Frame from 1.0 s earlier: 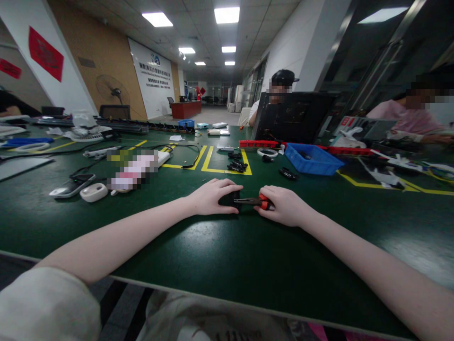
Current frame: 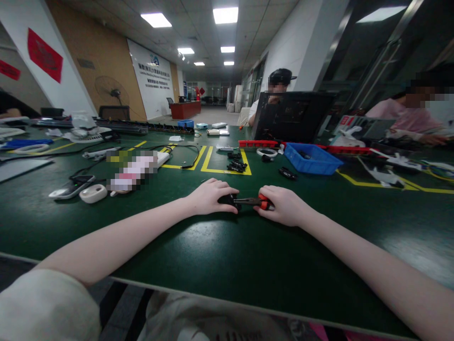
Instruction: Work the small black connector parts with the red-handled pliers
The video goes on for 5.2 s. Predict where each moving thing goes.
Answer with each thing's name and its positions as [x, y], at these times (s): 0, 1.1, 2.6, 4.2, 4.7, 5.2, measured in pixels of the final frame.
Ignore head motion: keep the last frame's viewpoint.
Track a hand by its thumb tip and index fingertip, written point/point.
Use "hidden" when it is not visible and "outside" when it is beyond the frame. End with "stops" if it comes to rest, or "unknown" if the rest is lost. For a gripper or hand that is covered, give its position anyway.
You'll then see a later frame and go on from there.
left hand: [237, 213]/[238, 193] [236, 216]/[236, 193] [237, 214]/[240, 197] [228, 201]/[242, 193] [234, 207]/[243, 193] [234, 207]/[243, 194]
right hand: [256, 208]/[263, 204] [256, 208]/[263, 205] [258, 209]/[263, 206] [189, 230]/[180, 224] unknown

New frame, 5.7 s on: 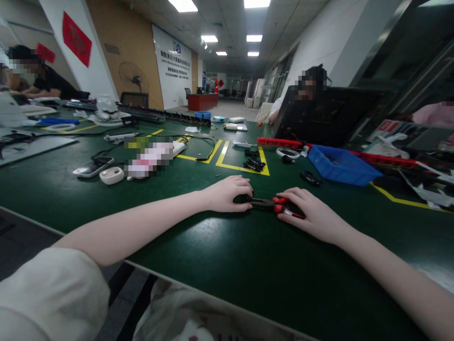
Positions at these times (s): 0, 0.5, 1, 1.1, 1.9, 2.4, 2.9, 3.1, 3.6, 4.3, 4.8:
right hand: [280, 215]/[277, 199] [283, 211]/[287, 193] [287, 212]/[287, 195] [286, 212]/[287, 197] [282, 214]/[284, 200] [282, 211]/[285, 198] [281, 215]/[283, 204] [281, 215]/[283, 208] [281, 219]/[283, 207] [284, 213]/[283, 199] [286, 211]/[284, 197]

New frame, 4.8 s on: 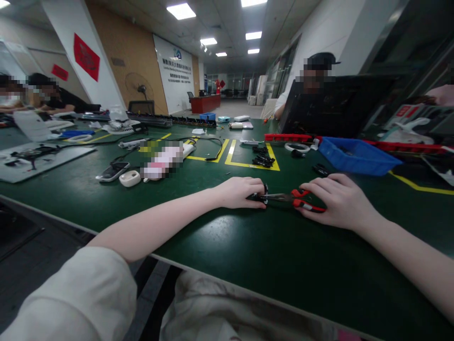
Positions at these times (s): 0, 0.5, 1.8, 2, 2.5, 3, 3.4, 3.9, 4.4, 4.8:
red-handled needle-nose pliers: [295, 199] [297, 197] [298, 199] [298, 199] [297, 199] [303, 191] [296, 195] [296, 195] [301, 192] [299, 195]
right hand: [300, 205]/[298, 191] [300, 203]/[298, 183] [301, 206]/[302, 190] [302, 205]/[301, 189] [300, 205]/[301, 189] [307, 196]/[309, 180] [302, 199]/[307, 198] [297, 202]/[299, 189] [301, 200]/[309, 186] [300, 205]/[303, 188]

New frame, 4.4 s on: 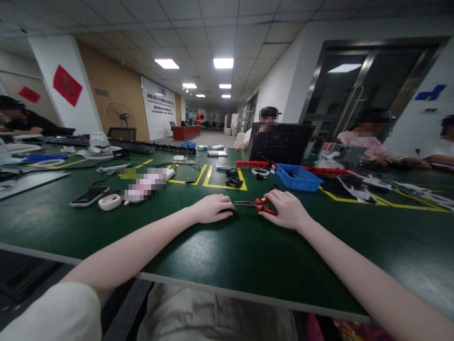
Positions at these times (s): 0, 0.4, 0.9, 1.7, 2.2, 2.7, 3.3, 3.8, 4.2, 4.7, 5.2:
red-handled needle-nose pliers: [259, 205] [258, 207] [258, 209] [256, 209] [257, 209] [257, 210] [254, 206] [255, 207] [256, 207] [256, 210] [255, 215]
left hand: [232, 214]/[234, 212] [231, 213]/[235, 213] [232, 214]/[234, 211] [230, 215]/[233, 209] [230, 216]/[234, 210] [229, 216]/[234, 210] [228, 215]/[233, 208] [228, 215]/[234, 209] [229, 215]/[235, 208] [230, 217]/[234, 211] [231, 225]/[239, 214]
right hand: [259, 211]/[264, 200] [258, 214]/[260, 201] [259, 215]/[261, 203] [258, 215]/[262, 203] [259, 214]/[261, 202] [258, 216]/[261, 209] [257, 213]/[257, 197] [257, 214]/[255, 199] [257, 213]/[258, 200] [258, 217]/[260, 206] [257, 221]/[258, 209]

